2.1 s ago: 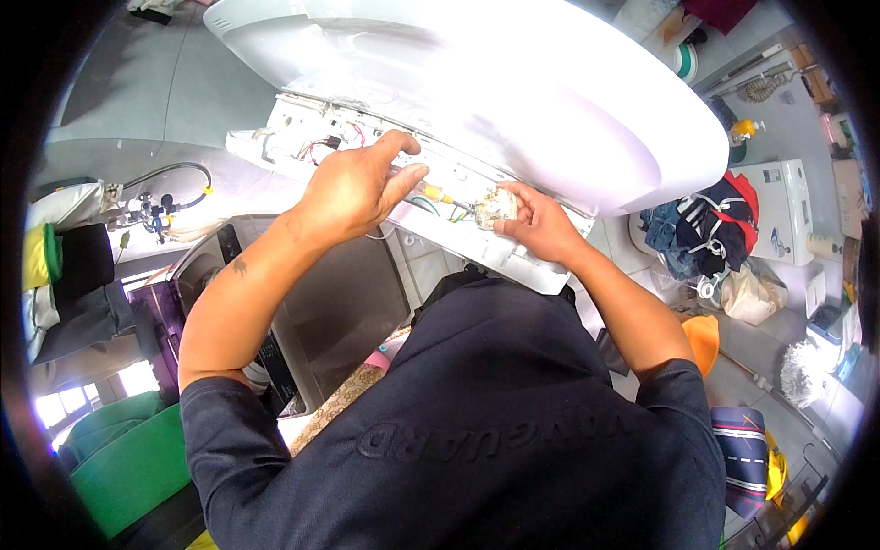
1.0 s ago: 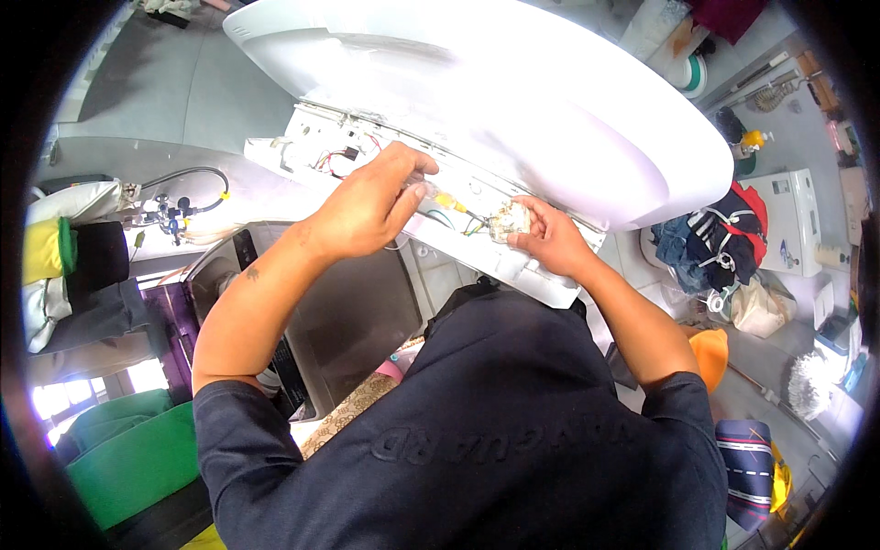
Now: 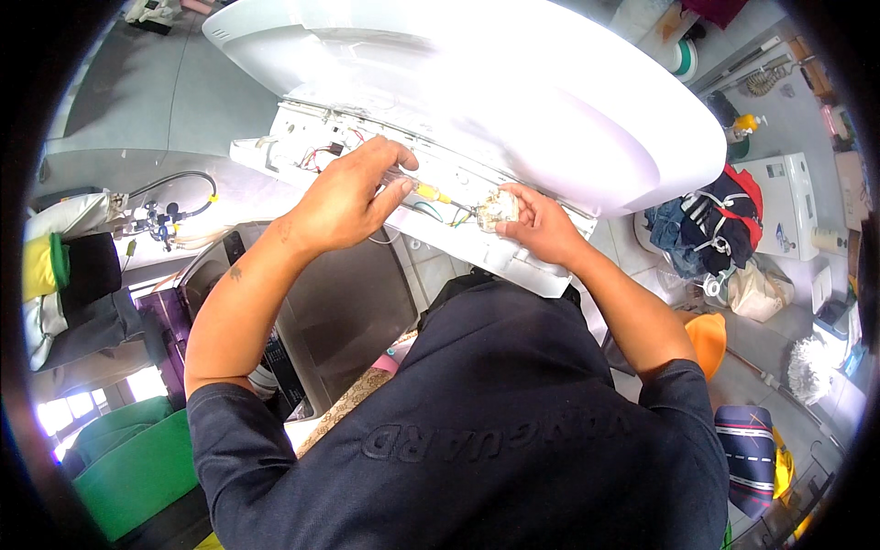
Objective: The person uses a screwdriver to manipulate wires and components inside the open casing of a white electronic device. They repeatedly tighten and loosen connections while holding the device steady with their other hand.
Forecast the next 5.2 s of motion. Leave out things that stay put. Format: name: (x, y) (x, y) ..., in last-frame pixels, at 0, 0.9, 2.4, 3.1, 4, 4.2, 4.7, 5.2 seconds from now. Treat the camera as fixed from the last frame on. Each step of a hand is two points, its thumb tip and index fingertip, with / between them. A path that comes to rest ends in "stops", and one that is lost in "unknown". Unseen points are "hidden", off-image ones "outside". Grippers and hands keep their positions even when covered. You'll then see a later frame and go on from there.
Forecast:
screwdriver with clear and yellow handle: (425, 191) (334, 140) (378, 150) stops
left hand: (405, 183)/(409, 163) (307, 145)/(318, 131) (483, 225)/(487, 178) (485, 229)/(483, 191) (479, 226)/(479, 191) stops

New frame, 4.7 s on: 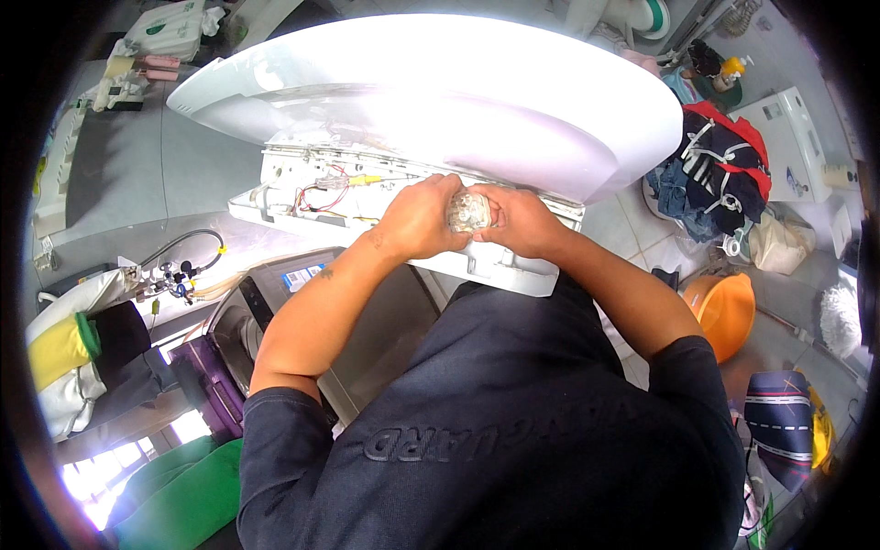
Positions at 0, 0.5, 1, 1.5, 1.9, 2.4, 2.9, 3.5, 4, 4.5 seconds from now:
screwdriver with clear and yellow handle: (357, 180) (357, 180) (357, 180) (357, 180) (357, 180) (357, 180) (357, 180) (357, 180) (364, 179) (313, 193)
translucent timer mechanism with wires: (469, 212) (468, 212) (470, 211) (469, 214) (457, 210) (460, 210) (472, 207) (488, 208) stops
left hand: (463, 234)/(454, 200) (462, 234)/(454, 201) (465, 234)/(457, 201) (466, 236)/(456, 202) (453, 234)/(441, 198) (461, 234)/(443, 200) (468, 229)/(458, 186) (326, 179)/(321, 166) (340, 186)/(340, 168) (298, 199)/(299, 179)
right hand: (479, 240)/(472, 194) (479, 240)/(472, 193) (481, 240)/(472, 194) (482, 243)/(475, 193) (481, 241)/(481, 190) (474, 240)/(469, 194) (485, 235)/(484, 210) (497, 231)/(499, 212) stops

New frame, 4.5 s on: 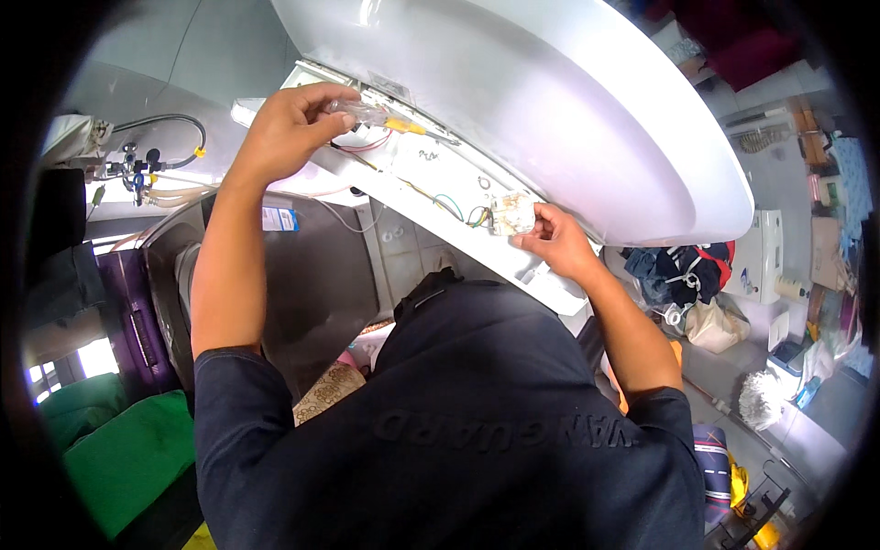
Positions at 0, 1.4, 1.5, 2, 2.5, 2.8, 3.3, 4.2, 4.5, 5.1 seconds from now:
screwdriver with clear and yellow handle: (396, 124) (481, 171) (485, 170) (492, 172) (490, 169) (492, 169) (489, 170) (483, 169) (479, 172) (499, 208)
left hand: (346, 123)/(351, 103) (465, 157)/(461, 126) (469, 155)/(481, 120) (479, 159)/(488, 126) (479, 144)/(484, 114) (486, 147)/(486, 116) (475, 146)/(491, 110) (468, 145)/(471, 115) (464, 144)/(450, 132) (468, 186)/(458, 179)

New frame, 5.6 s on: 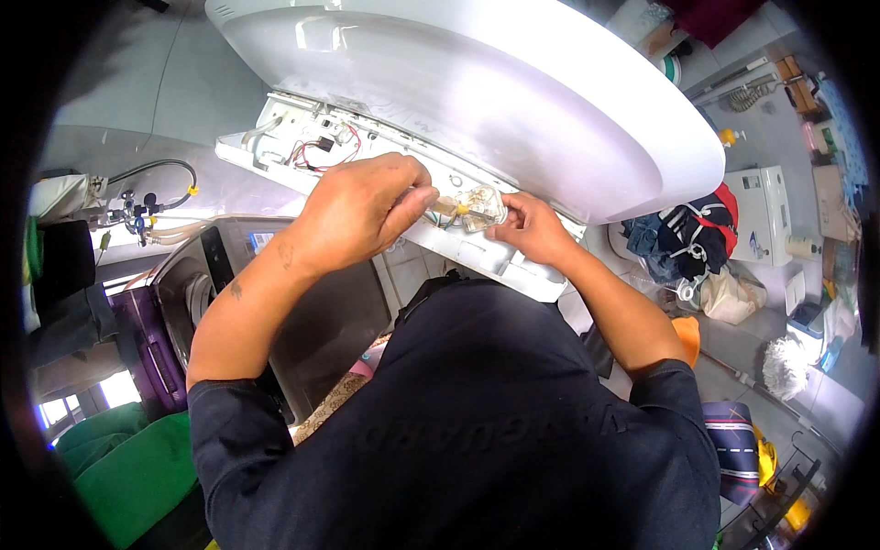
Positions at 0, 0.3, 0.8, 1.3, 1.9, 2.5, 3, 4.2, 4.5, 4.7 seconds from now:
screwdriver with clear and yellow handle: (443, 204) (445, 205) (451, 206) (458, 206) (465, 204) (468, 203) (466, 194) (417, 207) stops

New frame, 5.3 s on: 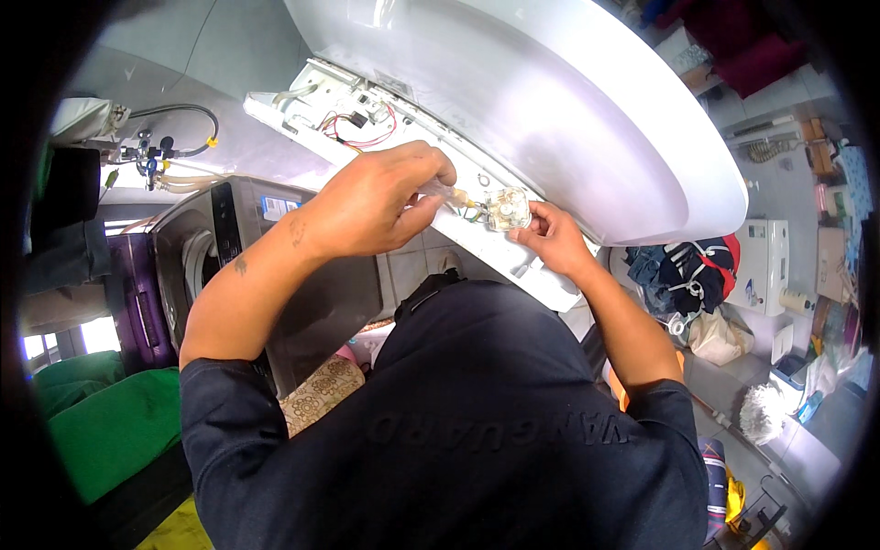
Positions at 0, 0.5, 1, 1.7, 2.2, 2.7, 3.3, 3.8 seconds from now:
screwdriver with clear and yellow handle: (458, 197) (460, 200) (464, 201) (472, 191) (468, 196) (471, 189) (477, 194) (480, 191)
left hand: (433, 199)/(445, 178) (425, 200)/(444, 188) (426, 190)/(425, 173) (430, 179)/(438, 154) (421, 179)/(426, 157) (416, 173)/(424, 141) (419, 181)/(427, 146) (418, 180)/(423, 152)

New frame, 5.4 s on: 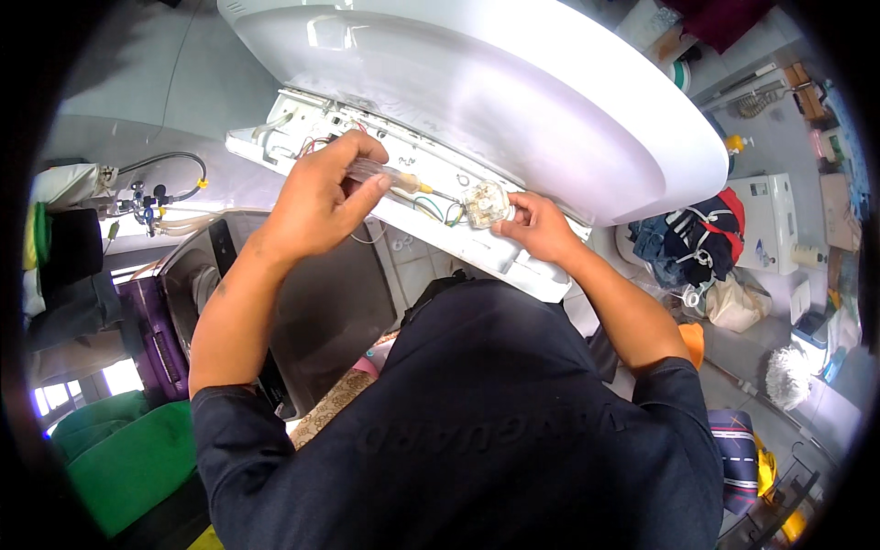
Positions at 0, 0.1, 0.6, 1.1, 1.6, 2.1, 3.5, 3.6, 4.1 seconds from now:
screwdriver with clear and yellow handle: (407, 181) (384, 170) (384, 154) (416, 151) stops
left hand: (383, 183)/(376, 160) (356, 170)/(349, 153) (358, 156)/(360, 144) (416, 171)/(416, 145) (488, 227)/(478, 183) (485, 227)/(475, 185) stops

